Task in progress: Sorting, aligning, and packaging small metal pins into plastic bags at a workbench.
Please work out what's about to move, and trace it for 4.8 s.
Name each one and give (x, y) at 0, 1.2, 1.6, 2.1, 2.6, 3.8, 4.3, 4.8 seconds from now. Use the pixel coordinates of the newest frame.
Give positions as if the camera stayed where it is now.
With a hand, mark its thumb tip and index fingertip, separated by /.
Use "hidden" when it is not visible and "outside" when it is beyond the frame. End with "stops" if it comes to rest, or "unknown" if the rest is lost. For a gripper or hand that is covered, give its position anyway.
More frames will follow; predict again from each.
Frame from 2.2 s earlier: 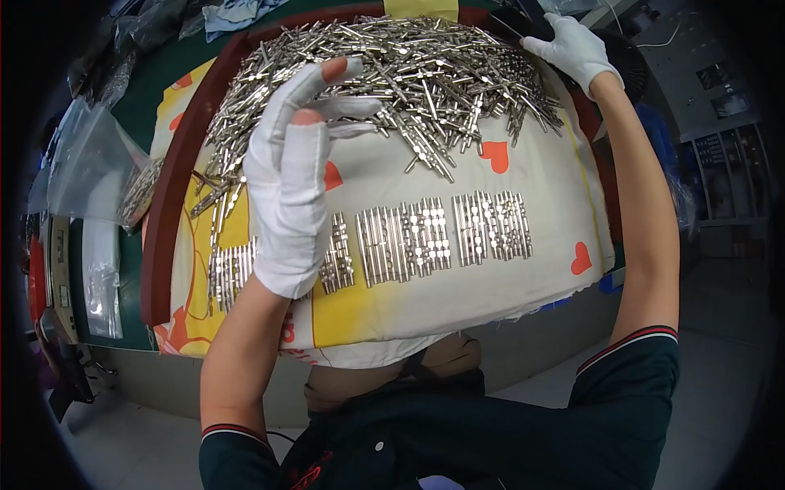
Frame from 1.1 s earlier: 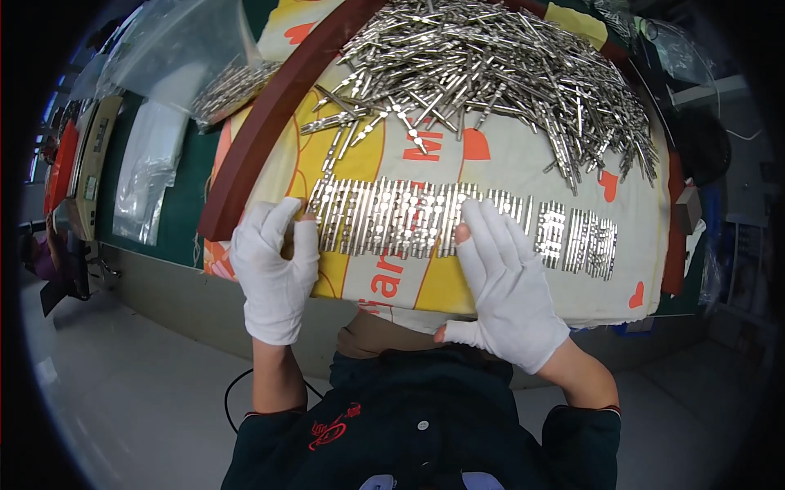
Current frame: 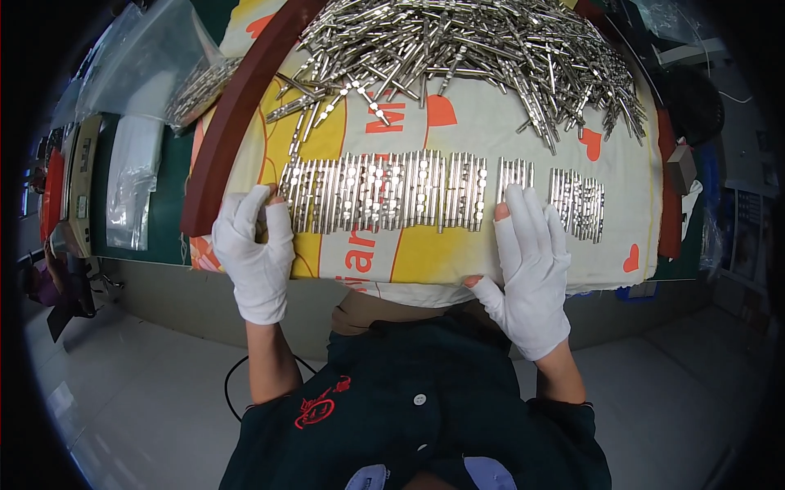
long row of silver pins: (383, 192) (383, 192) (400, 203) (402, 202) (405, 202) (413, 191) stops
left hand: (272, 202)/(266, 188) (449, 259)/(459, 221) (490, 290)/(521, 234) (483, 304)/(507, 234) (482, 305)/(510, 235) (486, 303)/(508, 233) stops
right hand: (468, 281)/(502, 204) (490, 282)/(523, 221) (526, 269)/(546, 228) (511, 273)/(528, 231) (554, 260)/(581, 223) (563, 264)/(585, 234) (545, 269)/(565, 234) (530, 270)/(550, 232)

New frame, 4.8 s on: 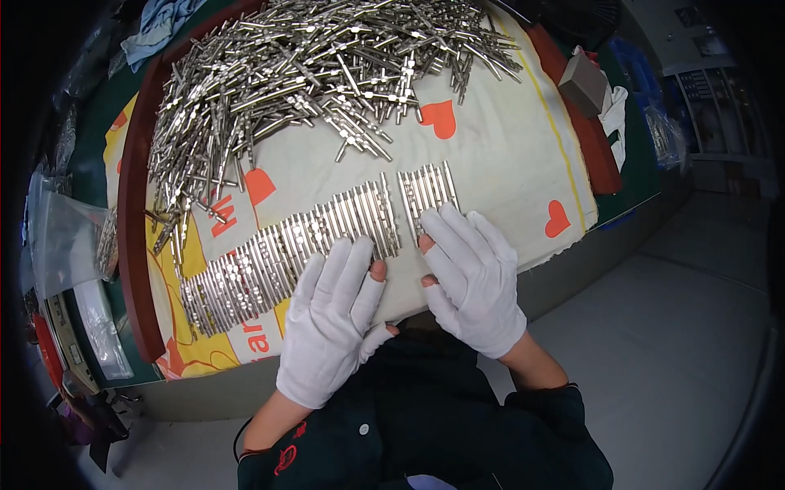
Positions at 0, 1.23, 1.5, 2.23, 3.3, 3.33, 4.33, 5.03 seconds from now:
gray-brown sanding block: (584, 82) (584, 82) (584, 82) (585, 84) (491, 232) (488, 233) (529, 176) (507, 245)
silver metal pin: hidden (507, 199) (527, 217) (435, 159) (431, 198) (431, 200) (449, 225) (436, 215)
left hand: (391, 331)/(380, 260) (501, 229)/(506, 224) (516, 222)/(523, 226) (411, 177)/(418, 165) (426, 199)/(433, 206) (426, 203)/(431, 207) (432, 232)/(435, 223) (422, 225)/(422, 216)
right hand: (426, 284)/(425, 240) (523, 225)/(532, 229) (526, 246)/(542, 249) (576, 98)/(615, 59) (490, 270)/(477, 205) (491, 264)/(478, 195) (521, 210)/(523, 140) (506, 267)/(509, 178)

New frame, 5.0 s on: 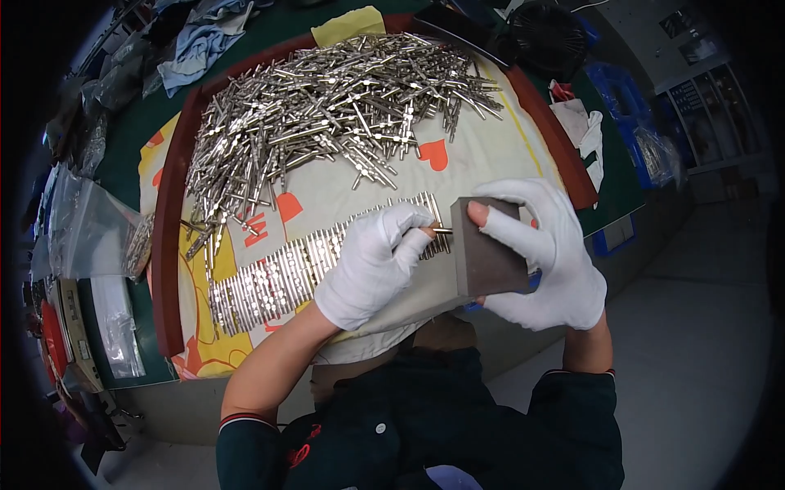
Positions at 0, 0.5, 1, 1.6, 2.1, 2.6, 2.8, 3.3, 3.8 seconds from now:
gray-brown sanding block: (488, 249) (529, 195) (483, 234) (553, 119) (548, 112) (547, 125) (554, 115) (542, 132) (542, 132)
silver metal pin: (432, 230) (433, 220) (434, 239) (428, 216) (412, 197) (416, 197) (411, 201) (417, 204) (471, 252)
left hand: (421, 239)/(421, 232) (428, 226)/(433, 228) (429, 241)/(433, 247) (415, 217)/(426, 247) (401, 198)/(420, 224) (403, 203)/(419, 225) (397, 202)/(416, 228) (401, 203)/(419, 230) (465, 306)/(446, 337)
right hand: (489, 268)/(481, 191) (517, 230)/(530, 160) (483, 264)/(472, 196) (538, 140)/(556, 92) (535, 136)/(568, 89) (540, 134)/(560, 105) (550, 119)/(570, 95) (571, 135)/(596, 121) (464, 238)/(474, 255)

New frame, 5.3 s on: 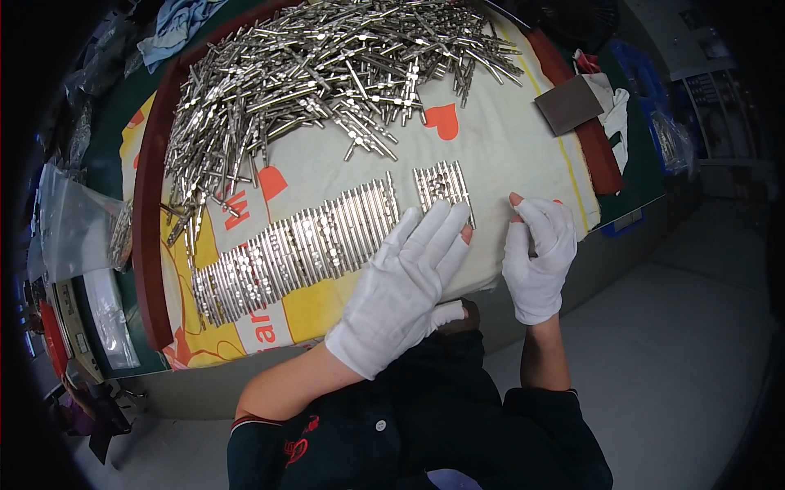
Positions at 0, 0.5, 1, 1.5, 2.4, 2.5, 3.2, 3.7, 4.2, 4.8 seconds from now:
long row of silver pins: (300, 250) (300, 250) (300, 250) (300, 250) (314, 257) (314, 256) (317, 253) (308, 253) (317, 251) (311, 249)
short row of silver pins: hidden (429, 195) (430, 198) (432, 201) (446, 210) (447, 209) (454, 207) (449, 198) stops
right hand: (513, 227)/(508, 201) (471, 249)/(459, 214) (469, 250)/(457, 214) (524, 210)/(523, 189) (527, 205)/(523, 191) (527, 205)/(524, 191) (527, 205)/(524, 191) (529, 202)/(527, 188) stops

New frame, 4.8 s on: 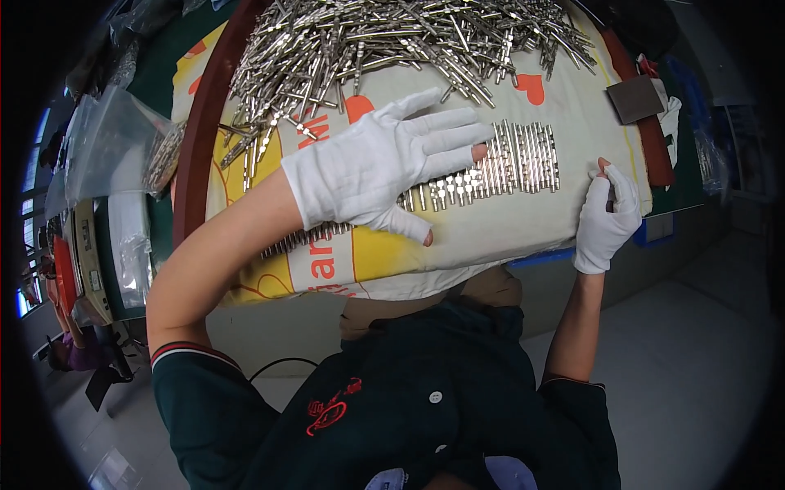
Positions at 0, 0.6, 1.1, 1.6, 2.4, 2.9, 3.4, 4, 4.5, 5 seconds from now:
gray-brown sanding block: (635, 99) (635, 99) (635, 99) (635, 99) (635, 99) (635, 99) (635, 99) (622, 94) (654, 188) (613, 279)
silver metal pin: hidden hidden hidden hidden (462, 171) (564, 228) (534, 277) (530, 248) (539, 251) (554, 275)
long row of silver pins: (383, 190) (358, 195) (366, 195) (373, 186) (388, 178) stops
left hand: (421, 250)/(484, 149) (363, 265)/(412, 159) (378, 253)/(420, 156) (438, 207)/(431, 129) (435, 210)/(461, 152) (546, 273)/(564, 207) (531, 303)/(532, 243) (532, 273)/(542, 275) (542, 273)/(550, 283) (553, 294)/(557, 308)
right hand: (600, 179)/(596, 164) (604, 176)/(601, 160) (604, 178)/(603, 160) (602, 178)/(600, 162) (449, 178)/(463, 178) (547, 241)/(548, 253) (575, 236)/(591, 215) (612, 100)/(645, 68) (628, 203)/(683, 175) (589, 296)/(640, 269)

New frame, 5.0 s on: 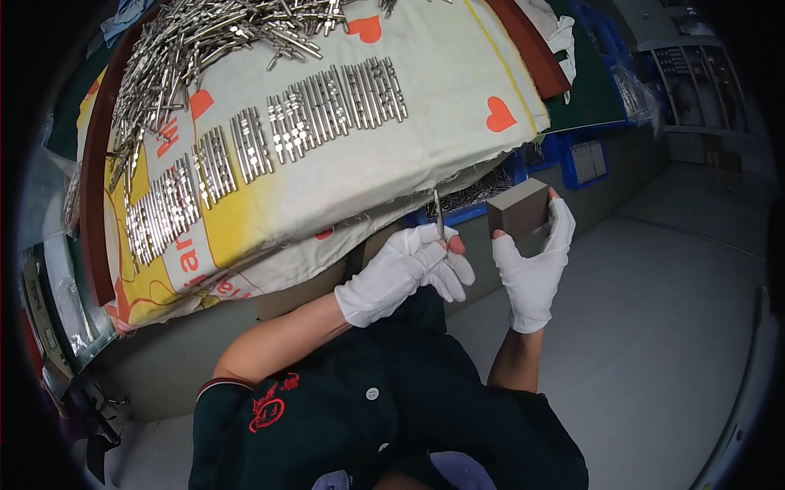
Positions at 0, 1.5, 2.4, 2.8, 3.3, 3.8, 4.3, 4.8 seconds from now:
gray-brown sanding block: (519, 209) (494, 214) hidden hidden (486, 215) (482, 215) (478, 216) (474, 212)
silver metal pin: (439, 218) (433, 231) (434, 228) (432, 228) (432, 226) (418, 217) (373, 212) (320, 211)
left hand: (441, 239)/(455, 255) (427, 252)/(448, 262) (437, 256)/(442, 266) (433, 256)/(435, 262) (435, 260)/(431, 259) (423, 251)/(413, 248) (372, 247)/(390, 256) (318, 236)/(350, 243)
right hand: (495, 235)/(550, 191) (476, 241)/(521, 196) unknown

